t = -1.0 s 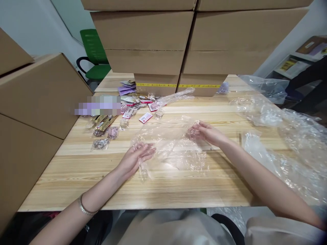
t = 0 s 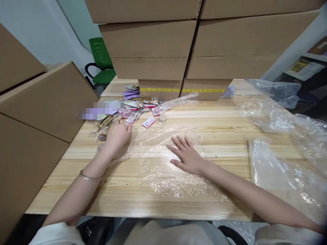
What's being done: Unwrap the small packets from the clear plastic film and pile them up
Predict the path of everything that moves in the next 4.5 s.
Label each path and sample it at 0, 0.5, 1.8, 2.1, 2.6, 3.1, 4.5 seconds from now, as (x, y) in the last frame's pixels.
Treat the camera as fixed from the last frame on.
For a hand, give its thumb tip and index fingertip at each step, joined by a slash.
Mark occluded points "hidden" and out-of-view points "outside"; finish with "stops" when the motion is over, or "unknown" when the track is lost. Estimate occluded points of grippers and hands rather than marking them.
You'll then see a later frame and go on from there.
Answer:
clear plastic film sheet: (171, 162) (173, 161) (173, 161) (173, 161) (174, 159) (179, 153) (174, 141)
small gold candy packet: (128, 129) (128, 129) (128, 129) (128, 129) (128, 129) (177, 148) (172, 139)
small pink candy packet: hidden hidden (186, 151) (186, 151) (186, 151) (187, 151) (187, 140)
small brown candy packet: (162, 119) hidden (162, 119) (170, 135) (171, 156) (172, 155) (177, 141)
left hand: (131, 125)/(124, 124) (141, 121)/(133, 118) (149, 178)/(160, 172) (151, 178)/(162, 173) (158, 178)/(165, 176) (157, 149)/(158, 150) (149, 136)/(147, 145)
right hand: (171, 161)/(166, 146) (163, 115)/(160, 111) (165, 119)/(159, 119) (170, 133)/(165, 128) (198, 191)/(188, 161) (206, 157)/(200, 152) (199, 140)/(200, 147)

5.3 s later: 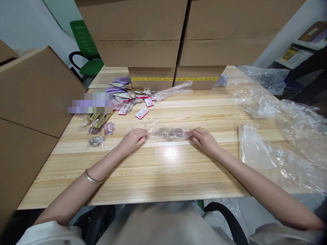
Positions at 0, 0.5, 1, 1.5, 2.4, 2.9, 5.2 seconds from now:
clear plastic film sheet: (168, 133) (168, 130) (165, 131) (176, 136) (174, 133) (231, 92) hidden
clear plastic film sheet: (256, 103) (256, 103) (256, 103) (256, 103) (256, 103) (256, 103) (168, 122)
left hand: (145, 137)/(150, 137) (147, 129)/(146, 122) (136, 136)/(138, 135) (174, 139)/(178, 128) (170, 135)/(171, 126) (161, 124)/(162, 118) (163, 113)/(169, 118)
right hand: (193, 136)/(187, 136) (190, 128)/(193, 123) (161, 139)/(155, 134) (175, 137)/(170, 124) (174, 145)/(169, 128) (237, 86)/(238, 93) (180, 98)/(183, 101)

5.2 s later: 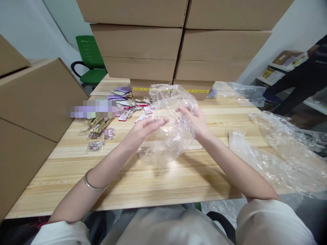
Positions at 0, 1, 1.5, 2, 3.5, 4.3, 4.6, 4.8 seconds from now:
clear plastic film sheet: (168, 126) (171, 147) (170, 155) (174, 154) stops
pile of assorted packets: (110, 110) (110, 110) (110, 110) (113, 109) (122, 120) stops
left hand: (164, 118)/(168, 123) (134, 147)/(134, 137) (123, 117)/(120, 113) (129, 89)/(127, 87) (115, 111)/(112, 110) unknown
right hand: (178, 106)/(180, 109) (192, 122)/(193, 129) (174, 135)/(175, 124) (169, 138)/(168, 128) stops

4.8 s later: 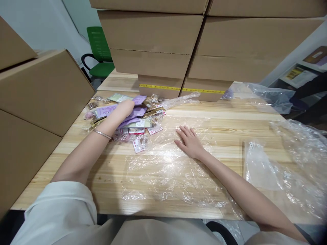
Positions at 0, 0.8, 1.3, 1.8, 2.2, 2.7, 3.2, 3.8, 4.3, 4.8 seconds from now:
clear plastic film sheet: (178, 165) (178, 165) (178, 165) (178, 165) (189, 172) (184, 155) (185, 153) (186, 150) (184, 147) (189, 146)
purple sachet: (134, 106) (192, 163) (191, 158) (190, 158) (190, 158) (190, 158) (187, 153) (191, 153) (198, 150) (193, 147)
green and silver sachet: hidden (180, 156) (172, 152) (169, 153) (169, 153) (169, 153) (173, 155) (174, 151) (177, 146) (179, 145)
left hand: (131, 109)/(132, 107) (174, 161)/(182, 150) (178, 165)/(174, 148) (123, 170)/(135, 163) (131, 173)/(144, 175) (138, 147)/(129, 161) (164, 172)/(177, 158) (157, 149)/(162, 152) (153, 143)/(149, 141) (164, 144)/(168, 140)
right hand: (176, 141)/(176, 130) (202, 164)/(191, 153) (184, 167)/(177, 157) (235, 168)/(224, 157) (222, 166)/(214, 164) (226, 152)/(231, 159) (207, 179)/(191, 157) (207, 153)/(198, 149) (198, 141)/(208, 147) (202, 151)/(195, 144)

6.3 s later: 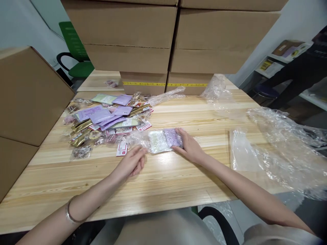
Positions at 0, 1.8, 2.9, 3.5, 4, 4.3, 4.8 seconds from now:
clear plastic film sheet: (161, 141) (191, 153) (211, 90) stops
purple sachet: (173, 138) (197, 150) hidden hidden hidden hidden hidden
green and silver sachet: (159, 142) (186, 155) (211, 90) stops
crumpled wad of clear film: (217, 92) (162, 101) stops
clear plastic film sheet: hidden (182, 122) (191, 121) (185, 127) (162, 161) (148, 182) (154, 167)
left hand: (146, 148)/(147, 153) (177, 151)/(190, 147) (170, 138)/(174, 143) (170, 145)/(170, 149) (149, 140)/(153, 137) (133, 146)/(138, 141) (131, 129)/(130, 131)
right hand: (173, 147)/(174, 130) (158, 110)/(155, 97) (220, 88)/(226, 86) (184, 113)/(181, 112) (168, 142)/(164, 122) (175, 130)/(172, 131) (212, 97)/(197, 113)

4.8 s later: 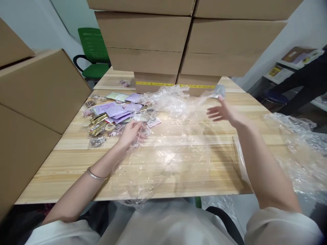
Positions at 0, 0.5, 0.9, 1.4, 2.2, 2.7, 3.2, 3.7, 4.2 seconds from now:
clear plastic film sheet: (163, 157) (165, 157) (167, 157) (167, 157) (167, 157) (170, 157) (171, 144) (172, 146) (171, 148)
pair of purple sachets: (115, 110) (115, 110) (119, 114) (133, 101) (179, 153) (180, 147) (180, 147) (179, 150) (177, 155)
left hand: (143, 122)/(142, 124) (133, 116)/(129, 114) (127, 115)/(120, 110) (125, 113)/(131, 100) (132, 163)/(151, 152) (149, 164)/(151, 166) (140, 146)/(138, 141) (171, 165)/(178, 153) (172, 172)/(175, 148)
right hand: (220, 95)/(205, 111) (214, 136)/(217, 134) (181, 149)/(178, 135) (186, 143)/(183, 130) (191, 161)/(187, 163) (189, 143)/(191, 153) (199, 143)/(201, 139) (174, 137)/(174, 143) (171, 140)/(165, 138)

